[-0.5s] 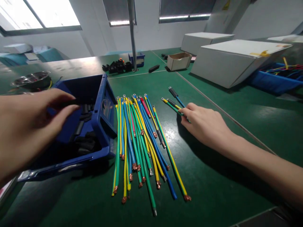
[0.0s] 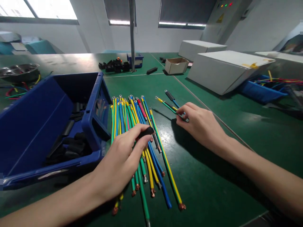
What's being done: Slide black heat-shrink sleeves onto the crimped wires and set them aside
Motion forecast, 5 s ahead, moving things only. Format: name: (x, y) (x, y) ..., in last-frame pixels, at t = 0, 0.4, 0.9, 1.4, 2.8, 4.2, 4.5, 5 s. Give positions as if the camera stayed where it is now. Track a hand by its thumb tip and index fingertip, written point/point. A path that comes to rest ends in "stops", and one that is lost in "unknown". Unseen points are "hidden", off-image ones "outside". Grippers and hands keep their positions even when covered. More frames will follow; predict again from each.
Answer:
green-yellow wire with ring terminal: (182, 115) (184, 124) (187, 126) (189, 131) (189, 128) (182, 137) (181, 137) (180, 139)
black heat-shrink sleeve: (146, 132) (144, 138) (144, 143) (145, 142) (144, 137) (148, 146) stops
left hand: (153, 136)/(156, 137) (149, 138)/(153, 141) (147, 140)/(151, 150) (147, 142)/(145, 162) (142, 134)/(140, 152) (149, 149)/(153, 145) (148, 148)/(153, 141) (148, 147)/(153, 148)
right hand: (179, 117)/(178, 117) (182, 124)/(177, 120) (184, 124)/(182, 127) (187, 127)/(185, 132) (186, 125)/(187, 130) (182, 135)/(180, 139) (180, 136)/(178, 139) (178, 139)/(175, 140)

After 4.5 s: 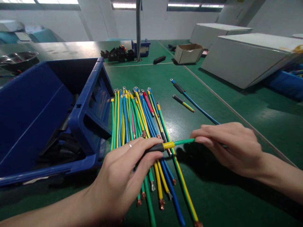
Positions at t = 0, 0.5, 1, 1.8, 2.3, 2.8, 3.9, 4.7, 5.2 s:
green-yellow wire with ring terminal: (198, 139) (198, 143) (197, 149) (199, 142) (202, 138) (202, 137) (199, 144) (203, 133) (193, 110)
black heat-shrink sleeve: (154, 148) (156, 149) (160, 152) (171, 147) (172, 142) (169, 141) (170, 149) (173, 148) (165, 100)
left hand: (156, 152)/(163, 144) (156, 150)/(162, 152) (161, 156)/(166, 153) (160, 153)/(164, 146) (155, 149)/(160, 139) (157, 148)/(163, 142) (156, 155)/(161, 154) (157, 158)/(164, 152) (163, 163)/(160, 132)
right hand: (197, 139)/(193, 142) (194, 143)/(190, 143) (191, 150)/(188, 150) (199, 141)/(195, 144) (198, 139)/(196, 139) (192, 140)/(191, 138) (194, 145)/(190, 144) (199, 128)/(215, 138) (198, 112)/(189, 104)

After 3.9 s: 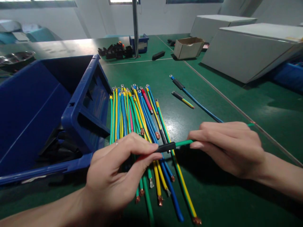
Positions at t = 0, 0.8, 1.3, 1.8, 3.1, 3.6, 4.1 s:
green-yellow wire with ring terminal: (196, 141) (201, 130) (192, 106) (188, 108) (199, 119) (205, 106) (208, 104)
black heat-shrink sleeve: (166, 147) (170, 146) (164, 97) (160, 93) (175, 91) (182, 85) (186, 86)
left hand: (154, 153)/(159, 152) (154, 156)/(161, 150) (162, 160)/(159, 130) (157, 157)/(160, 130) (167, 167)/(177, 146) (166, 166)/(175, 147) (167, 166)/(174, 147)
right hand: (193, 142)/(189, 141) (199, 125)/(214, 134) (197, 108)/(188, 100) (190, 120)/(180, 110) (192, 114)/(185, 106) (198, 103)/(189, 98) (184, 130)/(171, 119)

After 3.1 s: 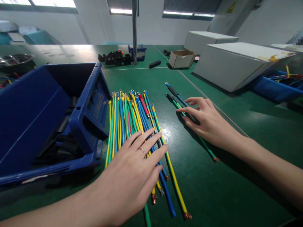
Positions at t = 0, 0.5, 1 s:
green-yellow wire with ring terminal: (190, 123) (196, 111) (196, 110)
black heat-shrink sleeve: (169, 98) (176, 92) (178, 94)
right hand: (184, 118)/(178, 111) (190, 109)/(182, 104) (176, 132)/(165, 123)

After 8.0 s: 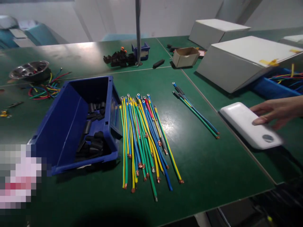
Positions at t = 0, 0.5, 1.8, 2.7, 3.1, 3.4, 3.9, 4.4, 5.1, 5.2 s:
long yellow-green wire: (167, 143) (167, 143) (167, 143) (167, 143) (168, 146) (169, 145) (172, 143) (176, 141) stops

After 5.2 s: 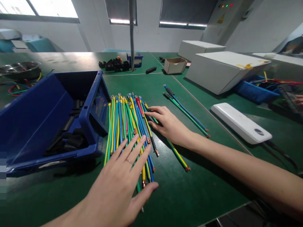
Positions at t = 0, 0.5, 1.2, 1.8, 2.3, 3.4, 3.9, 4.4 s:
left hand: (155, 182)/(154, 146) (155, 184)/(154, 148) (151, 177)/(154, 149) (147, 174)/(158, 152) (146, 176)/(157, 151) unknown
right hand: (150, 122)/(144, 114) (150, 123)/(144, 114) (151, 124)/(145, 116) (148, 127)/(145, 115) (152, 129)/(145, 113) (154, 119)/(148, 118) stops

